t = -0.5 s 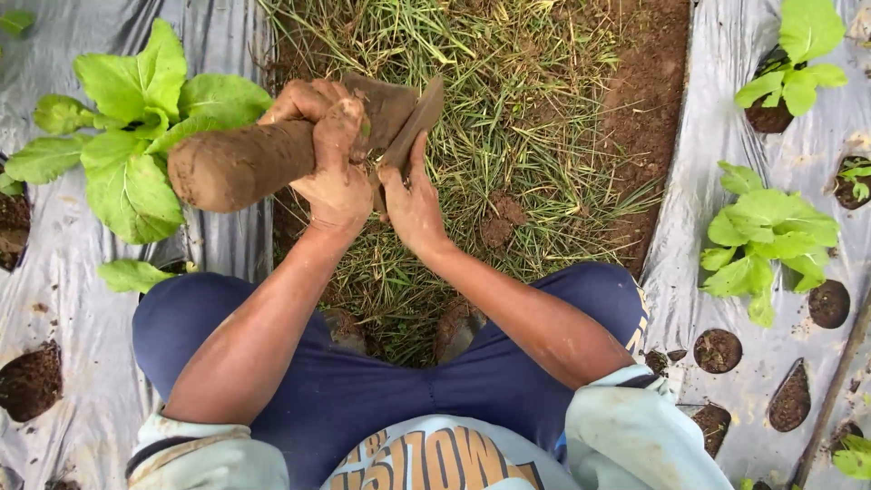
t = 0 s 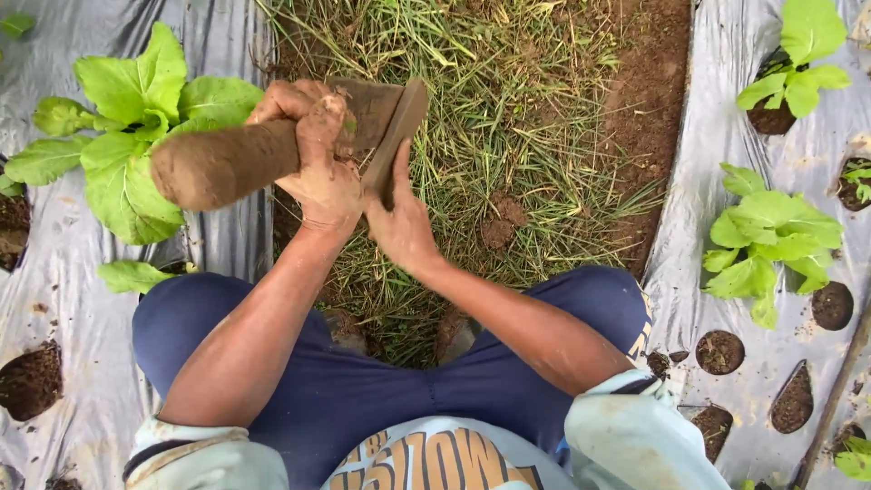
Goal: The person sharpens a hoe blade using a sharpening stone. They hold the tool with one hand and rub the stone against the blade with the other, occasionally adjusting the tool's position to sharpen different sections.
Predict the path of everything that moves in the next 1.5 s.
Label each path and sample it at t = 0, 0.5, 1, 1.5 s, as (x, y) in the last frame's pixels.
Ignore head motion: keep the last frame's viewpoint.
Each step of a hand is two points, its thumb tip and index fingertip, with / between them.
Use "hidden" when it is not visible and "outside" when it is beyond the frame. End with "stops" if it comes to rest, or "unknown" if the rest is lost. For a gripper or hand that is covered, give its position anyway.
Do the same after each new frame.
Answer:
wooden-handled hoe: (293, 140) (224, 84) (267, 94) (240, 92)
long brown sharpening stone: (395, 139) (369, 141) (366, 92) (362, 132)
left hand: (328, 111)/(315, 136) (220, 40)/(220, 56) (234, 51)/(249, 90) (179, 49)/(197, 53)
right hand: (363, 193)/(415, 135) (358, 219)/(387, 138) (347, 191)/(385, 105) (365, 215)/(380, 133)

